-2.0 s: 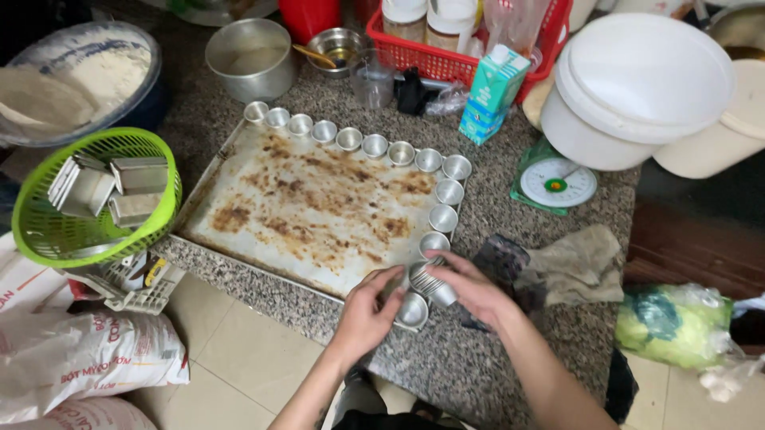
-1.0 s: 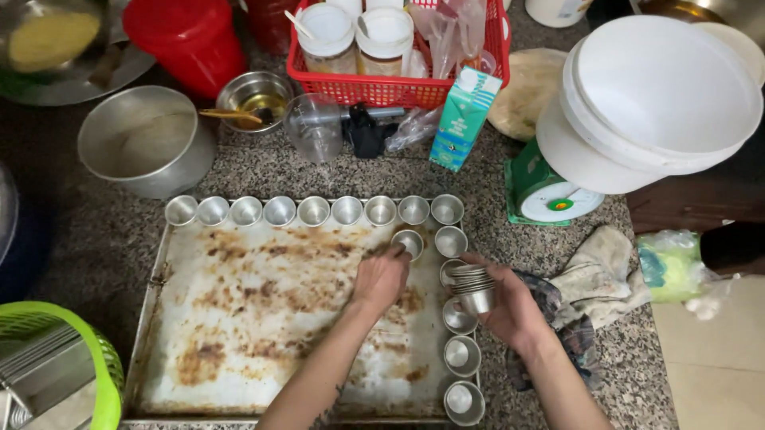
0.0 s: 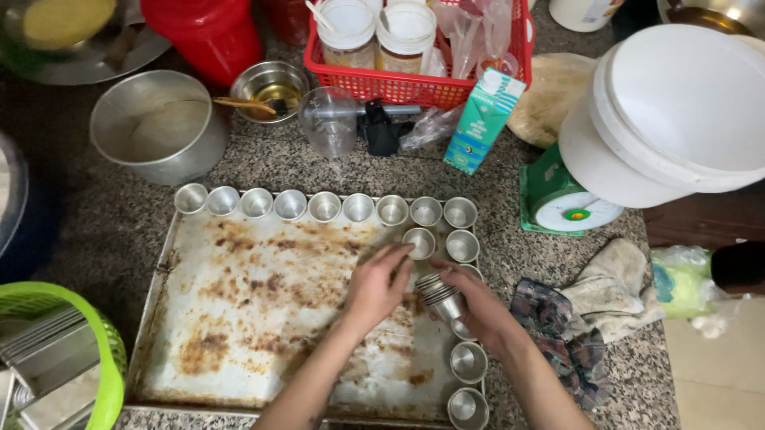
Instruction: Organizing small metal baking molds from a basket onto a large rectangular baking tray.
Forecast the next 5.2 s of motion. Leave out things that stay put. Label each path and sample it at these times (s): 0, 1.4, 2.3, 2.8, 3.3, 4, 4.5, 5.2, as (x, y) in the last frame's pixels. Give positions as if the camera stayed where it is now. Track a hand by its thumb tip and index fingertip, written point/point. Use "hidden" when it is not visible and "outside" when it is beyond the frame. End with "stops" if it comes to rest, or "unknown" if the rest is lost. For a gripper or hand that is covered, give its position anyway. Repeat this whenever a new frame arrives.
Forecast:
short stack of small round metal molds: (440, 296) (392, 282) (381, 284) (364, 318) (332, 288) (311, 283) (280, 275) (266, 269)
small round metal mold: hidden hidden hidden (341, 303) (269, 265) (277, 231) (265, 232) (265, 232)
left hand: (410, 264)/(418, 250) (371, 276)/(377, 271) (336, 254)/(342, 240) (341, 314)/(347, 308) (274, 282)/(281, 283) (273, 257)/(285, 238) (262, 282)/(269, 278) (245, 251)/(254, 233)
right hand: (438, 270)/(429, 259) (384, 267)/(380, 250) (371, 260)/(367, 256) (336, 293)/(340, 282) (328, 252)/(320, 268) (315, 267)/(306, 269) (267, 268)/(284, 256) (263, 262)/(257, 249)

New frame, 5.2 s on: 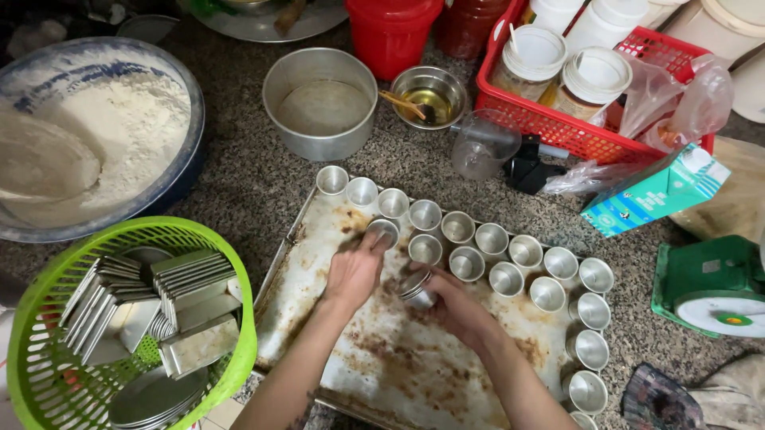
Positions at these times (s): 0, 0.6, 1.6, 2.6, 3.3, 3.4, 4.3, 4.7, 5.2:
short stack of small round metal molds: (417, 289) (401, 283) (385, 273) (406, 284) (417, 291) (417, 294) (490, 334) (619, 382) (670, 392)
small round metal mold: hidden hidden (353, 246) (313, 209) (313, 210) (314, 210) (325, 218) stops
small round metal mold: hidden hidden hidden hidden hidden hidden hidden (537, 354) (558, 338)
left hand: (377, 258)/(387, 242) (346, 252)/(352, 247) (339, 259)/(346, 252) (320, 234)/(321, 209) (319, 234)/(322, 214) (319, 234)/(318, 219) (465, 352)/(479, 348) (543, 380)/(543, 372) (566, 368)/(569, 362)
right hand: (420, 282)/(407, 265) (397, 265)/(397, 254) (385, 278)/(378, 248) (410, 274)/(397, 258) (422, 282)/(408, 267) (425, 286)/(411, 270) (489, 346)/(482, 311) (626, 379)/(615, 362) (696, 384)/(664, 371)

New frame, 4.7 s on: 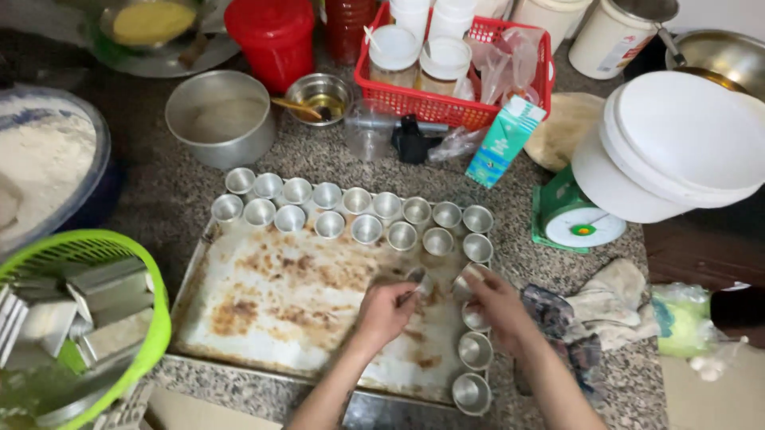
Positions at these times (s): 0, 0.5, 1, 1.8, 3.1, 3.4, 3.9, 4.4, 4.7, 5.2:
short stack of small round metal molds: (467, 282) (498, 286) (452, 301) (429, 296) hidden hidden hidden hidden hidden hidden
small round metal mold: (418, 282) (443, 270) stops
tall stack of small round metal molds: hidden hidden hidden hidden (29, 342) (29, 342) (98, 344) (93, 347) (90, 349) (84, 352)
left hand: (416, 297)/(418, 292) (445, 289)/(449, 285) (463, 316)/(466, 307) (422, 321)/(431, 299) outside (19, 372)/outside (96, 373)/(66, 320) (114, 365)/(66, 323) (125, 363)/(65, 322) (90, 381)/(68, 339)
right hand: (464, 275)/(470, 271) (518, 269)/(511, 272) (470, 288)/(461, 277) (479, 271)/(468, 269) (64, 367)/(45, 330) (72, 351)/(51, 320) (91, 306)/(86, 294) (106, 291)/(97, 286) (99, 291)/(88, 283) (73, 333)/(67, 327)

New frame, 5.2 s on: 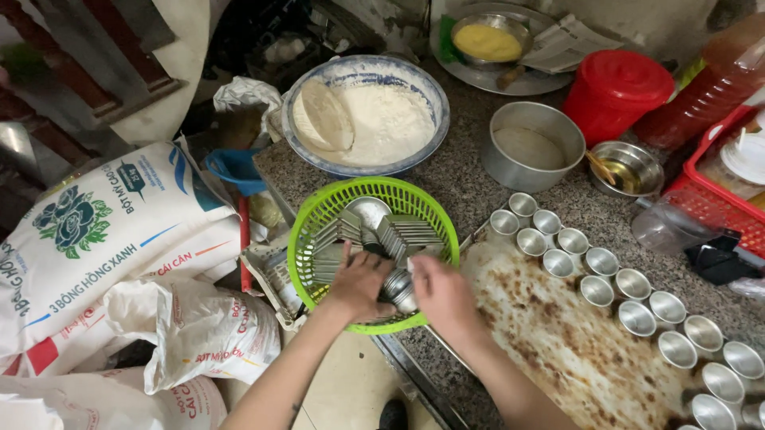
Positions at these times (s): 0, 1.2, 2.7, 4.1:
tall stack of small round metal molds: (399, 288) (451, 267) outside outside
left hand: (396, 313)/(388, 270) (388, 267)/(381, 253) outside (682, 409)/(681, 409)
right hand: (415, 273)/(410, 265) (463, 252)/(461, 241) outside/(691, 422) outside

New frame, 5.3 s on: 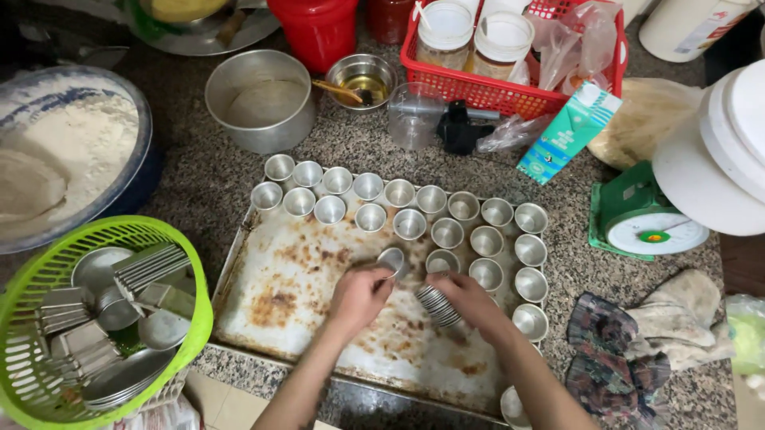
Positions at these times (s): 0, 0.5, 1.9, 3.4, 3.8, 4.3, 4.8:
tall stack of small round metal molds: (439, 305) (444, 300) (402, 295) (375, 284) (350, 291) (345, 285) (333, 283)
small round metal mold: hidden hidden hidden hidden (343, 273) (284, 228) (287, 226)
left hand: (392, 285)/(397, 283) (396, 273)/(402, 267) (354, 277)/(355, 275) (316, 253)/(325, 239) (326, 290)/(335, 282) (277, 248)/(282, 238) (308, 275)/(312, 258)
right hand: (436, 276)/(444, 279) (430, 260)/(442, 274) (393, 272)/(396, 278) (364, 266)/(369, 254) (330, 278)/(333, 264) (347, 271)/(332, 266) (325, 271)/(316, 263)

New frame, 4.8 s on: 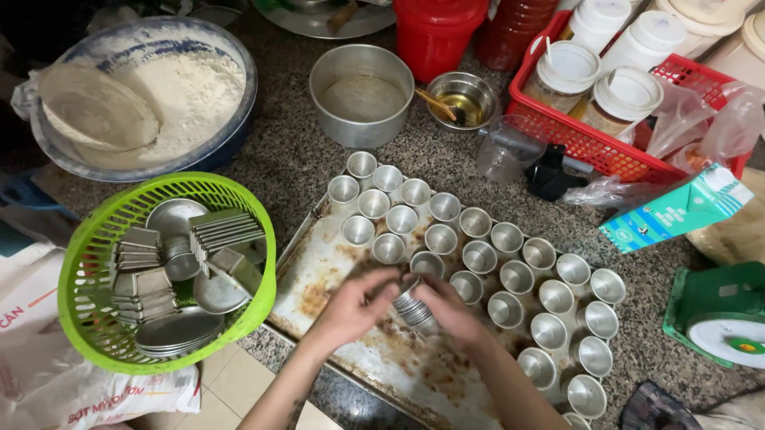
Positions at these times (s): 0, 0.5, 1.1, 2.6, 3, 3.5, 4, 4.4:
tall stack of small round metal molds: (414, 306) (412, 307) (417, 312) outside outside (559, 429) (593, 402) (568, 407)
left hand: (391, 292)/(397, 275) (327, 237)/(329, 231) (327, 240)/(331, 216) outside outside outside/(541, 427) (494, 384)/(494, 380) (511, 395)/(517, 374)
right hand: (411, 293)/(398, 280) (414, 289)/(401, 281) (420, 289)/(404, 288) outside outside (553, 426)/(551, 392) (617, 379)/(582, 367) (576, 389)/(553, 360)

